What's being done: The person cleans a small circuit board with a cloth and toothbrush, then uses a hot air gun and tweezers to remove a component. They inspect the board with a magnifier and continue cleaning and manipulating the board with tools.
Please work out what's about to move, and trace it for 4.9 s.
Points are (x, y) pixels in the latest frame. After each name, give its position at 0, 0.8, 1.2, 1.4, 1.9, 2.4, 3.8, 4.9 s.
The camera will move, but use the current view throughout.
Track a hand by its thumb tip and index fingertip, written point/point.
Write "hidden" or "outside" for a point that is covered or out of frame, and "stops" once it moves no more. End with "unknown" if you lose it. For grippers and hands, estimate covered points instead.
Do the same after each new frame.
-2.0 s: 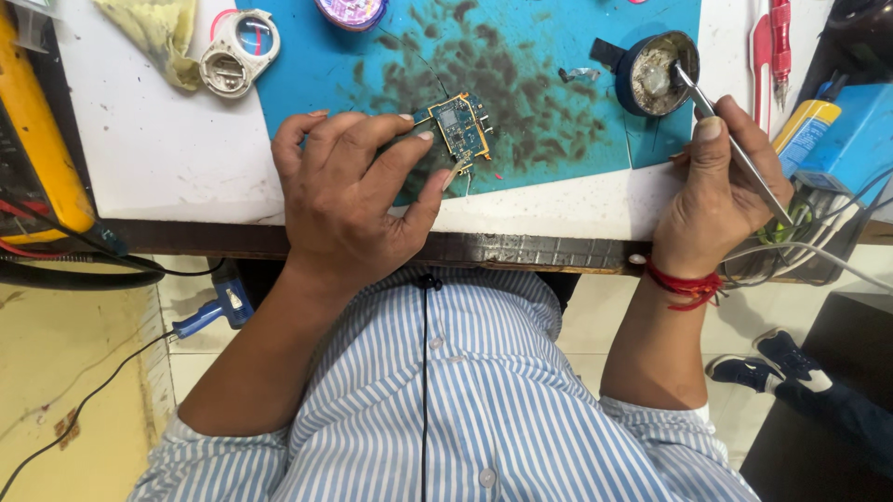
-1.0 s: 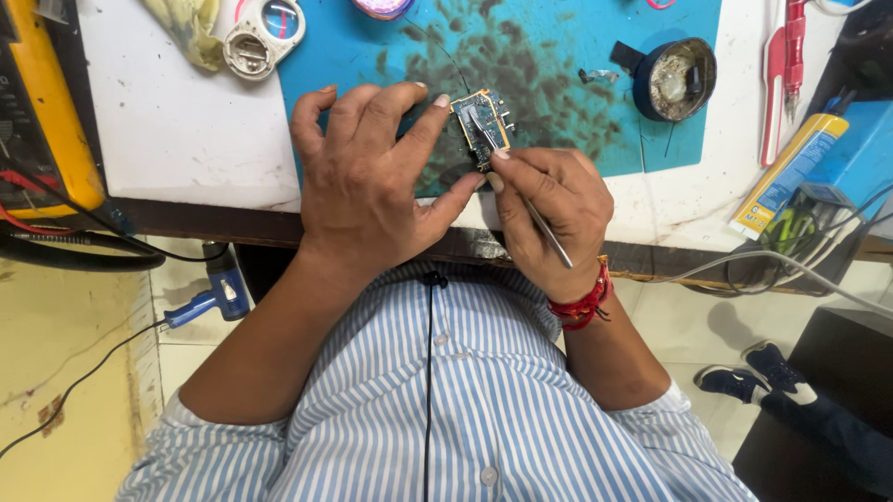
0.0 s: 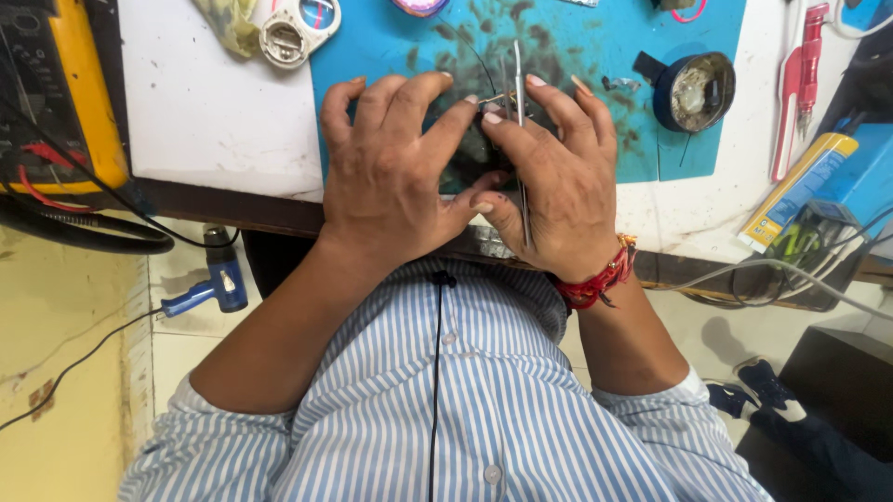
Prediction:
metal tweezers: (522, 146) (530, 161) (519, 153) (530, 153) (531, 156) (530, 157) (600, 147) (558, 131)
left hand: (487, 183)/(461, 108) (492, 184)/(465, 107) (491, 180)/(462, 104) (492, 180)/(465, 105) (492, 179)/(464, 107) (494, 179)/(466, 103) outside/(46, 148) (60, 216)/(103, 188)
right hand: (469, 197)/(491, 123) (477, 199)/(496, 139) (472, 199)/(492, 132) (474, 197)/(497, 129) (470, 199)/(497, 131) (472, 197)/(496, 131) (543, 148)/(582, 124) (491, 153)/(542, 100)

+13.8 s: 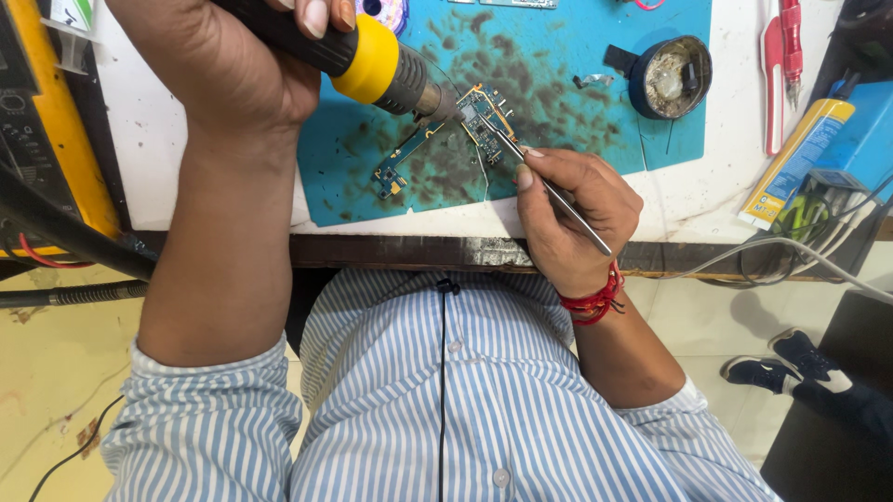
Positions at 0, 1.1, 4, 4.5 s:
metal tweezers: (547, 187) hidden (530, 176) (534, 179)
left hand: outside/(270, 14) outside/(277, 17) outside outside

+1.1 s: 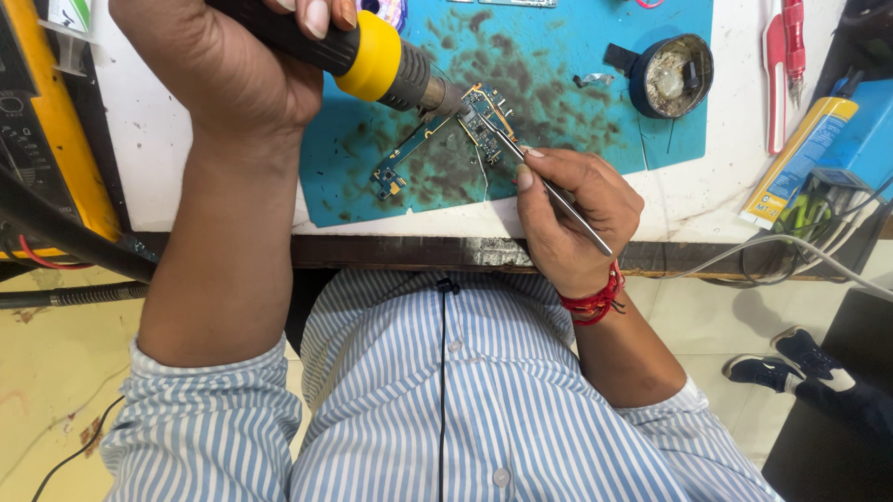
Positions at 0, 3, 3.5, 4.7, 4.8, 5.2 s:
left hand: outside/(271, 16) outside outside (417, 148)/(406, 122) stops

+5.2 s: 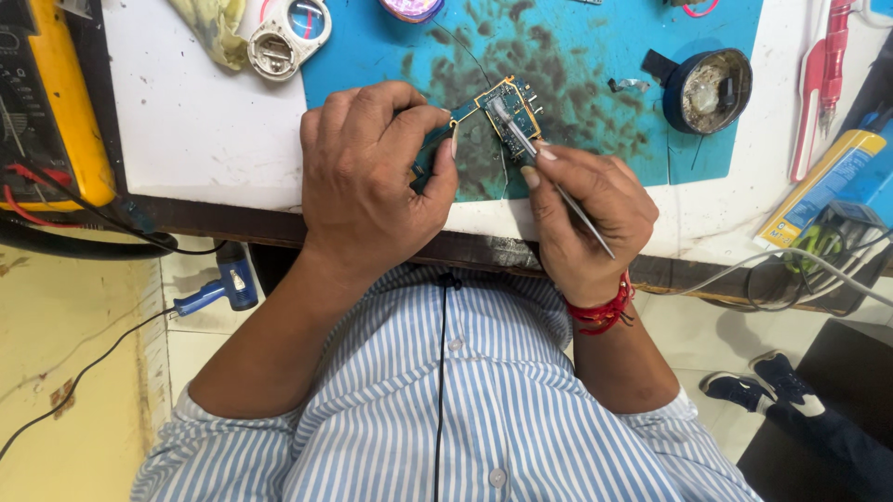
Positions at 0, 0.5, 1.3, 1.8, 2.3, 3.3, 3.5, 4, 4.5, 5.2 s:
small L-shaped circuit board: (507, 112) (507, 111) (505, 112) (505, 110) (504, 111) (478, 141) (479, 134) stops
metal tweezers: (555, 181) (553, 178) (554, 188) (556, 188) (559, 189) (557, 202) (550, 203) (551, 196) stops
left hand: (448, 147)/(439, 121) (448, 146)/(439, 121) (445, 146)/(439, 123) (444, 145)/(439, 123) (442, 145)/(436, 120) (471, 189)/(443, 139) (469, 188)/(452, 128) stops
right hand: (528, 165)/(540, 147) (531, 171)/(542, 155) (530, 171)/(540, 153) (535, 172)/(544, 160) (536, 172)/(547, 163) (530, 186)/(545, 173) (523, 184)/(536, 172) (528, 183)/(540, 172) (526, 185)/(538, 174) (524, 185)/(534, 177)

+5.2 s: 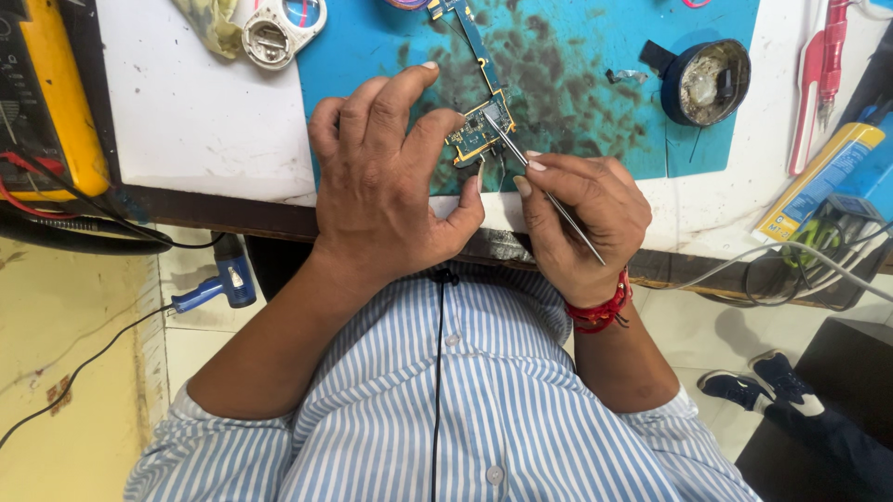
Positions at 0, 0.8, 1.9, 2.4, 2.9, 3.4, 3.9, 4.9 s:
metal tweezers: (546, 190) (547, 189) (546, 188) (550, 184) (545, 190) (571, 181) (567, 180) (549, 197)
right hand: (524, 181)/(534, 172) (525, 178)/(537, 167) (527, 177)/(536, 166) (528, 175)/(538, 162) (524, 178)/(537, 167) (549, 171)/(568, 152) (557, 175)/(565, 150) (535, 183)/(549, 170)

